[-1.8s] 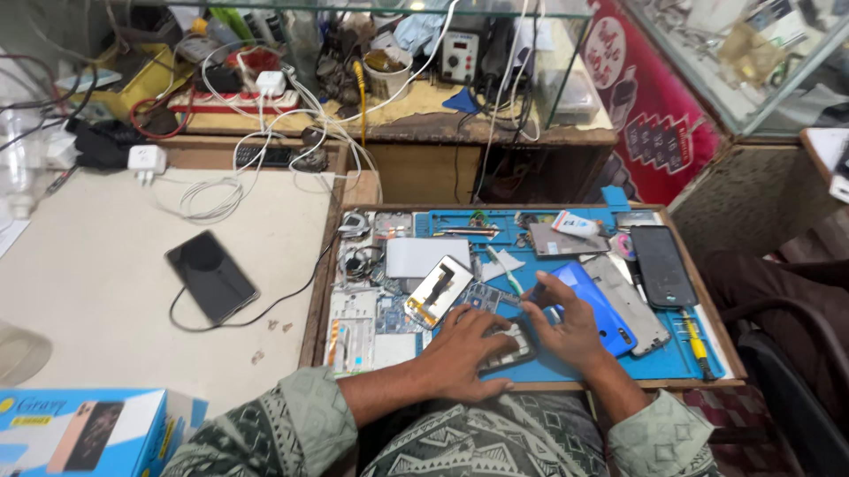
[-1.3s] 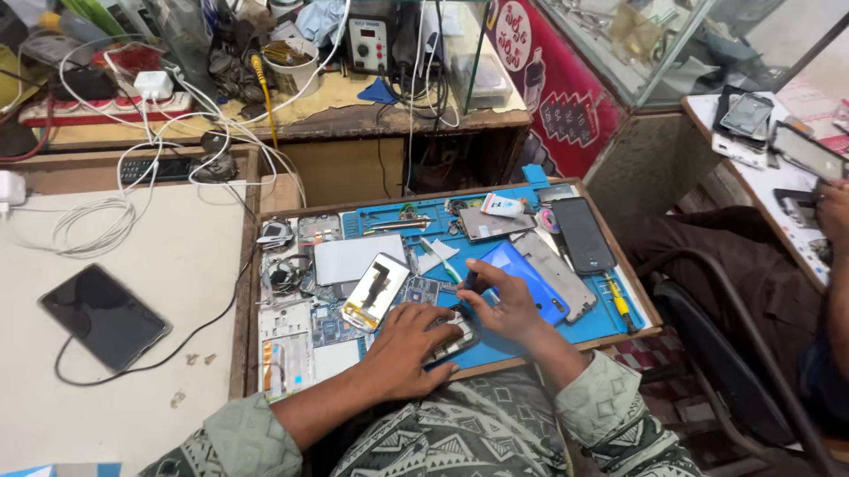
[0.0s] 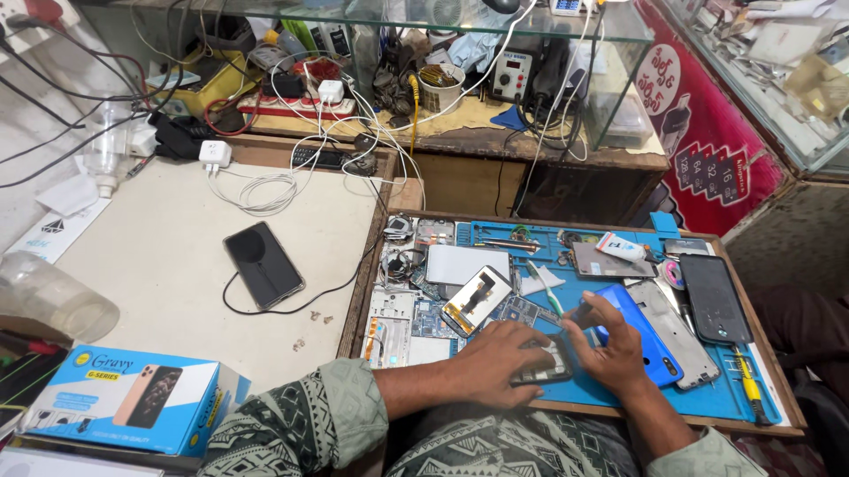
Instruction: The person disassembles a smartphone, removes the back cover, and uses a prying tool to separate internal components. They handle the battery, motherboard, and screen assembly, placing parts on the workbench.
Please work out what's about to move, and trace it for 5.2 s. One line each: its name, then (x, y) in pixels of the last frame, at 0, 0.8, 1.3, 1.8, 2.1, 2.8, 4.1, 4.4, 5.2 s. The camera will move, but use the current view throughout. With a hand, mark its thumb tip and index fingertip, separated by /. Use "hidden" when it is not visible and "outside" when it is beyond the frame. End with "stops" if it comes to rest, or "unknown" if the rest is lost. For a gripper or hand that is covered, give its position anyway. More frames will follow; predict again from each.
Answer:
white phone screen assembly: (476, 299) (476, 299) (476, 299) (476, 299) (476, 299) (476, 299) (476, 299) (476, 299) (488, 277)
left hand: (533, 398)/(548, 364) (533, 394)/(548, 364) (535, 393)/(545, 360) (534, 385)/(543, 341) (532, 385)/(541, 344) (533, 390)/(537, 352) (546, 386)/(546, 338) (547, 394)/(546, 345) (493, 346)/(534, 316)

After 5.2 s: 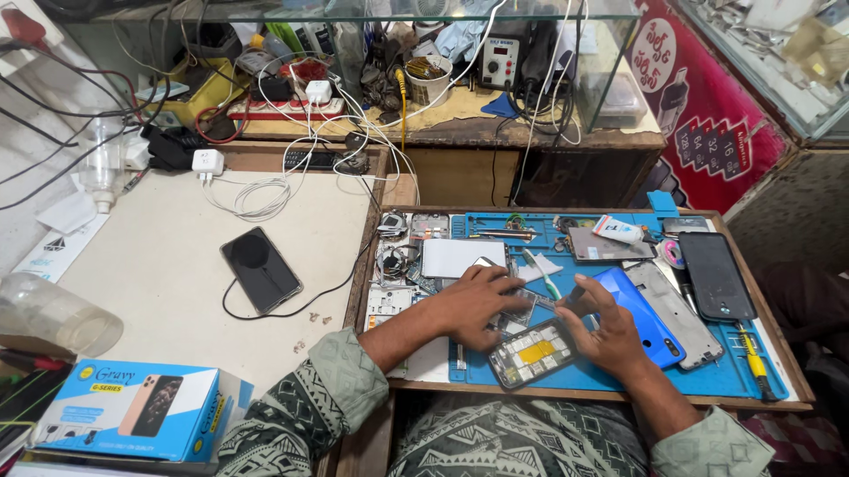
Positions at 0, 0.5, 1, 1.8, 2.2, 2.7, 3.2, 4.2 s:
opened phone chassis with yellow tape: (533, 354) (533, 354) (533, 354) (536, 345) (531, 337) (527, 337) stops
clear plastic tray: (515, 309) (511, 310) (509, 292) (507, 267) stops
left hand: (488, 337)/(527, 305) (489, 341)/(519, 300) (494, 321)/(516, 272) (521, 396)/(536, 305) (515, 372)/(530, 307) (506, 374)/(525, 309) (524, 372)/(545, 305) (523, 371)/(543, 307)

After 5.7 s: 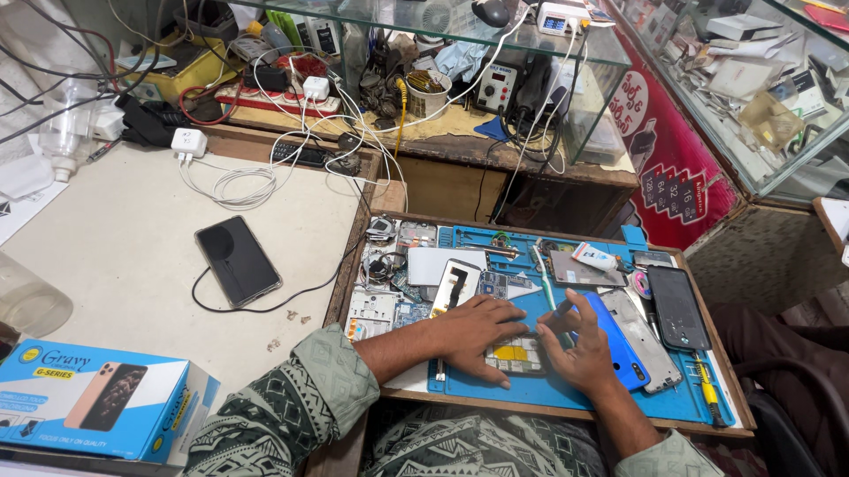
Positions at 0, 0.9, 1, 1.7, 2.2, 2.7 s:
small dark screwdriver: (560, 311) (560, 314) (560, 315) (564, 311) (566, 306) (595, 299)
left hand: (503, 388)/(523, 326) (501, 389)/(530, 332) (501, 388)/(530, 332) (545, 378)/(563, 346) (558, 398)/(588, 323) (590, 396)/(623, 344)
right hand: (542, 330)/(570, 291) (544, 327)/(571, 290) (544, 328)/(570, 290) (540, 338)/(572, 294) (540, 337)/(575, 285) (573, 317)/(606, 282)

